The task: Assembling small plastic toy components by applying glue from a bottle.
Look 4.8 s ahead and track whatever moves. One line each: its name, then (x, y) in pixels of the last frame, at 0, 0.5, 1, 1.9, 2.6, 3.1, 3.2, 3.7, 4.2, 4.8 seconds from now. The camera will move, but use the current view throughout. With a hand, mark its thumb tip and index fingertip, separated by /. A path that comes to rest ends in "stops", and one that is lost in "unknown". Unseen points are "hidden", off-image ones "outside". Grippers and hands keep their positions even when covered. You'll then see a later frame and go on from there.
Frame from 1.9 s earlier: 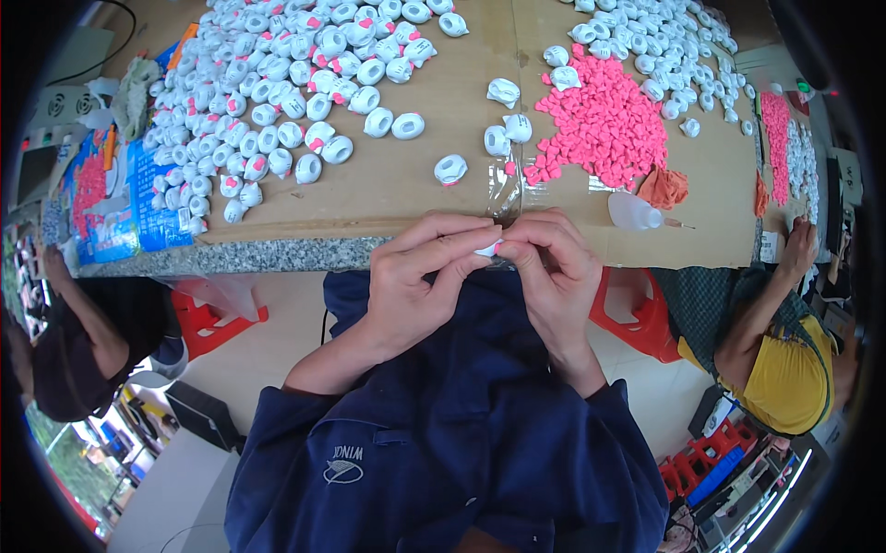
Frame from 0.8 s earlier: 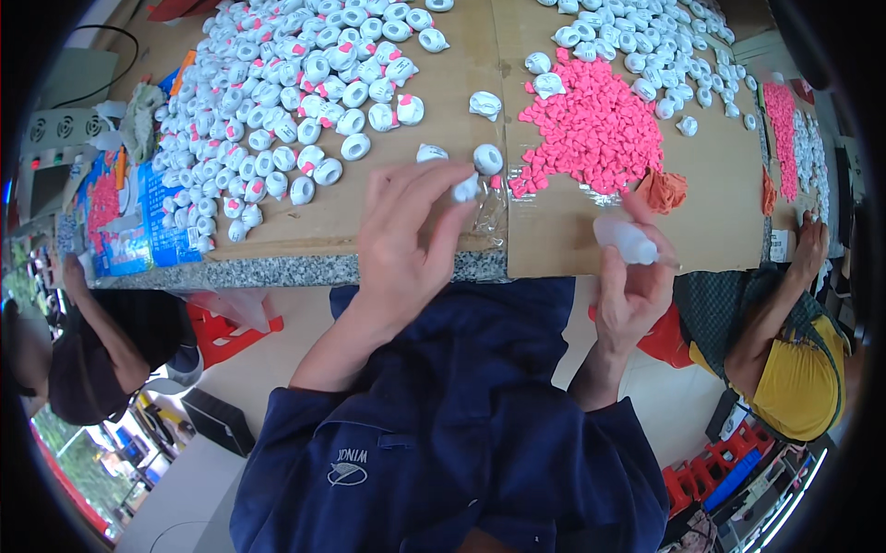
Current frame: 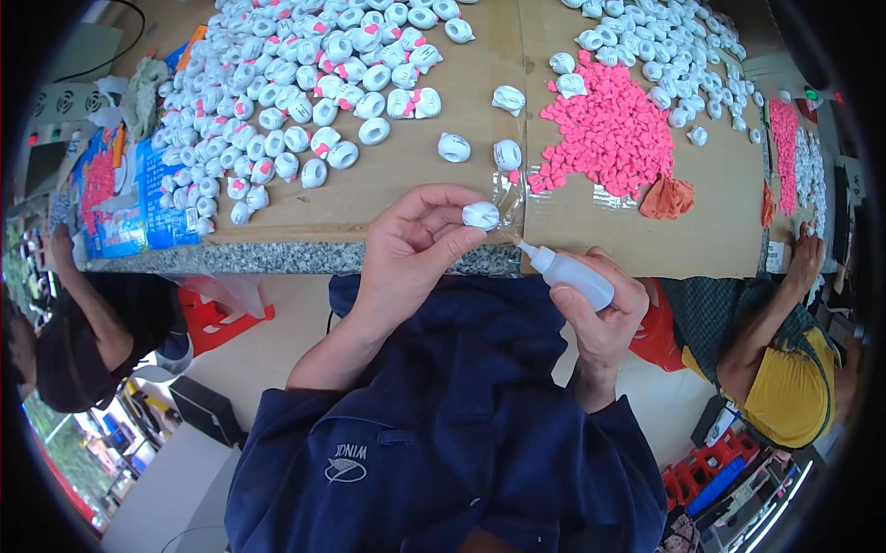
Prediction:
translucent glue bottle: (574, 278) (588, 273) (635, 220) (635, 219) (635, 219) (635, 219) (635, 219) (635, 219) (635, 219) (602, 289)
white plastic toy shell: (480, 216) (474, 214) (482, 225) (468, 220) (473, 225) (486, 242) (484, 246) (476, 243) (377, 164) (358, 224)
white plastic toy shell: (507, 155) (507, 155) (507, 155) (507, 155) (507, 155) (507, 155) (507, 155) (507, 155) (494, 182) (476, 218)
white toy with pink piece: (454, 147) (454, 147) (454, 147) (454, 147) (454, 147) (454, 147) (454, 147) (454, 147) (448, 130) (450, 132)
small pink plastic piece: (514, 177) (514, 177) (514, 177) (505, 171) (489, 216) (498, 245) (496, 249) hidden hidden hidden
left hand: (475, 235)/(472, 198) (471, 233)/(468, 197) (478, 247)/(478, 205) (463, 241)/(463, 199) (472, 244)/(467, 211) (475, 256)/(480, 224) (475, 259)/(483, 231) (467, 252)/(478, 230) (495, 170)/(509, 131) (469, 224)/(479, 185)
right hand: (549, 292)/(564, 255) (566, 287)/(582, 249) (633, 232)/(660, 222) (522, 184)/(526, 170) (502, 224)/(508, 214) (505, 246)/(514, 231) (504, 251)/(513, 236) (495, 245)/(503, 230) (625, 241)/(662, 235) (568, 295)/(598, 251)

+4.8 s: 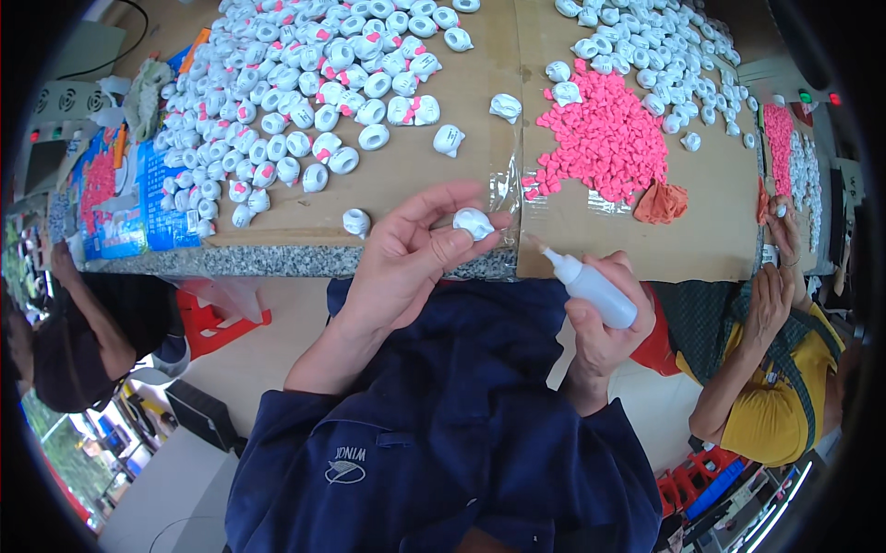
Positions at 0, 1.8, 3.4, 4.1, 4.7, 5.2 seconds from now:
translucent glue bottle: (595, 292) (581, 222) (581, 222) (581, 222) (581, 222) (600, 257)
white plastic toy shell: (472, 224) hidden (528, 273) (523, 286) (444, 217) (377, 162)
white plastic toy shell: (505, 106) (505, 106) (505, 106) (505, 106) (505, 106) (504, 193)
small pink plastic piece: hidden (624, 195) (538, 270) (529, 287) hidden hidden
right hand: (563, 298)/(592, 255) (627, 215)/(631, 204) (551, 278)/(558, 271) (531, 286)/(541, 277) (580, 257)/(618, 241) (581, 269)/(606, 233)

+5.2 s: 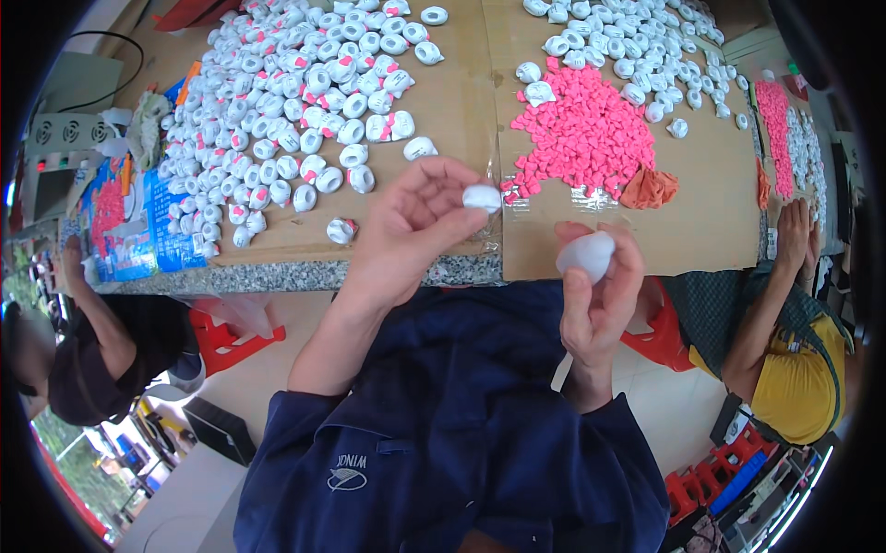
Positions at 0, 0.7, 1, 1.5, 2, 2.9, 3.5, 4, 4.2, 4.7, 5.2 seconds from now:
translucent glue bottle: (586, 256) (572, 289) (575, 284) (549, 219) (546, 220) (546, 220) (546, 220) (591, 247) (596, 275) (568, 280) (581, 276)
white plastic toy shell: (482, 199) (472, 225) (468, 223) (477, 245) (498, 257) (508, 281) (424, 165) (401, 156) (392, 152) stops
white plastic toy shell: (527, 72) (527, 72) (527, 72) (527, 72) (527, 72) (527, 72) (527, 72) (524, 104) (480, 203) (476, 223) (472, 219)
small pink plastic piece: hidden (567, 227) (567, 227) hidden hidden (520, 278) hidden hidden hidden hidden hidden
left hand: (476, 210)/(477, 167) (464, 237)/(473, 202) (462, 237)/(470, 199) (471, 263)/(475, 220) (489, 274)/(494, 235) (498, 285)/(512, 268) (441, 159)/(450, 130) (511, 125)/(529, 99) (476, 212)/(486, 179) (468, 235)/(479, 203) (466, 232)/(475, 197)
right hand: (567, 269)/(591, 231) (545, 299)/(563, 258) (550, 296)/(567, 256) (545, 237)/(569, 209) (578, 238)/(584, 229) (521, 283)/(530, 274) (543, 255)/(579, 232) (569, 253)/(594, 218) (569, 287)/(594, 246) (544, 290)/(559, 256) (558, 285)/(575, 251)

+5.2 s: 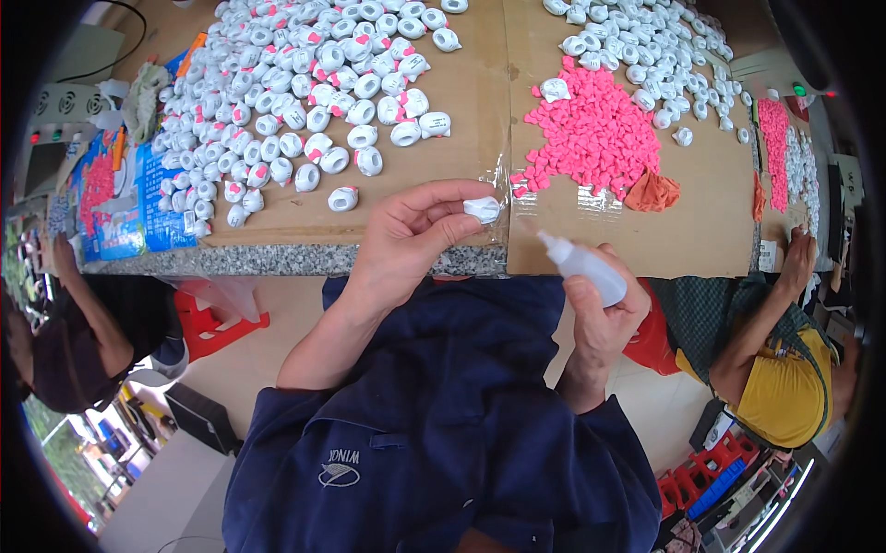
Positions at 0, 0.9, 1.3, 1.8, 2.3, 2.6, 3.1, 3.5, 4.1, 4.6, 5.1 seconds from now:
translucent glue bottle: (588, 271) (563, 208) (563, 208) (563, 208) (563, 208) (562, 209) (608, 271) (579, 280) (573, 277) (559, 215) (550, 215)
white plastic toy shell: (482, 209) (501, 243) (517, 259) (521, 268) (460, 171) (456, 167) (450, 162) stops
white plastic toy shell: (555, 90) (555, 90) (555, 90) (555, 90) (555, 90) (560, 92) (491, 194) (476, 214) (475, 213) (485, 236) (494, 246)
small pink plastic piece: hidden (589, 187) (529, 272) (527, 271) hidden hidden hidden hidden hidden hidden hidden
left hand: (475, 221)/(486, 187) (491, 257)/(499, 222) (505, 268)/(519, 239) (512, 273)/(528, 253) (460, 189)/(469, 166) (538, 96)/(561, 75) (494, 208)/(498, 159) (470, 231)/(480, 191) (470, 229)/(479, 190) (476, 255)/(482, 216) (485, 264)/(493, 227)
right hand: (562, 279)/(580, 246) (601, 202)/(605, 195) (544, 272)/(553, 256) (531, 268)/(541, 260) (554, 253)/(572, 243) (547, 225)/(573, 200) (582, 286)/(603, 239) (551, 293)/(565, 258) (547, 288)/(560, 256) (549, 231)/(571, 200) (585, 194)/(592, 181)

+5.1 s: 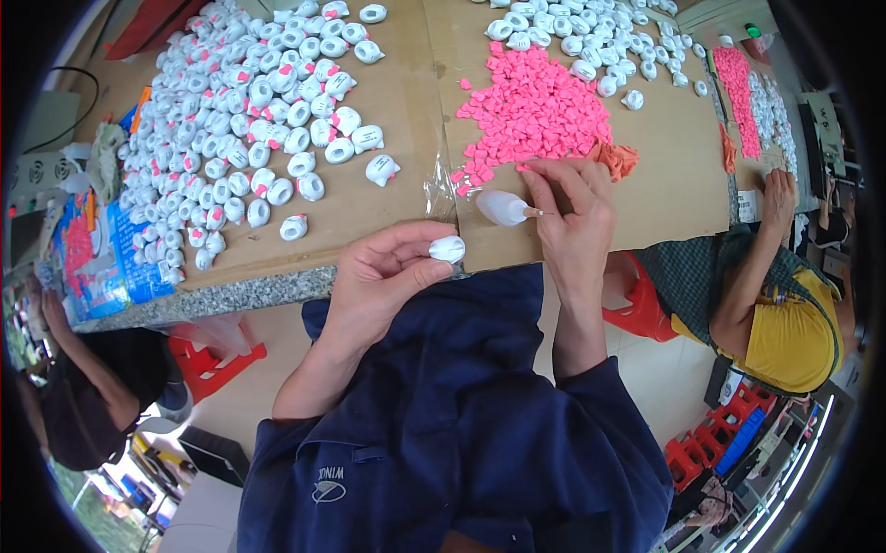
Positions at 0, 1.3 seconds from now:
white plastic toy shell: (447, 249) (476, 266)
small pink plastic piece: (522, 167) (487, 269)
left hand: (441, 268)/(445, 229) (472, 277)/(481, 253)
right hand: (537, 178)/(542, 164) (494, 267)/(500, 256)

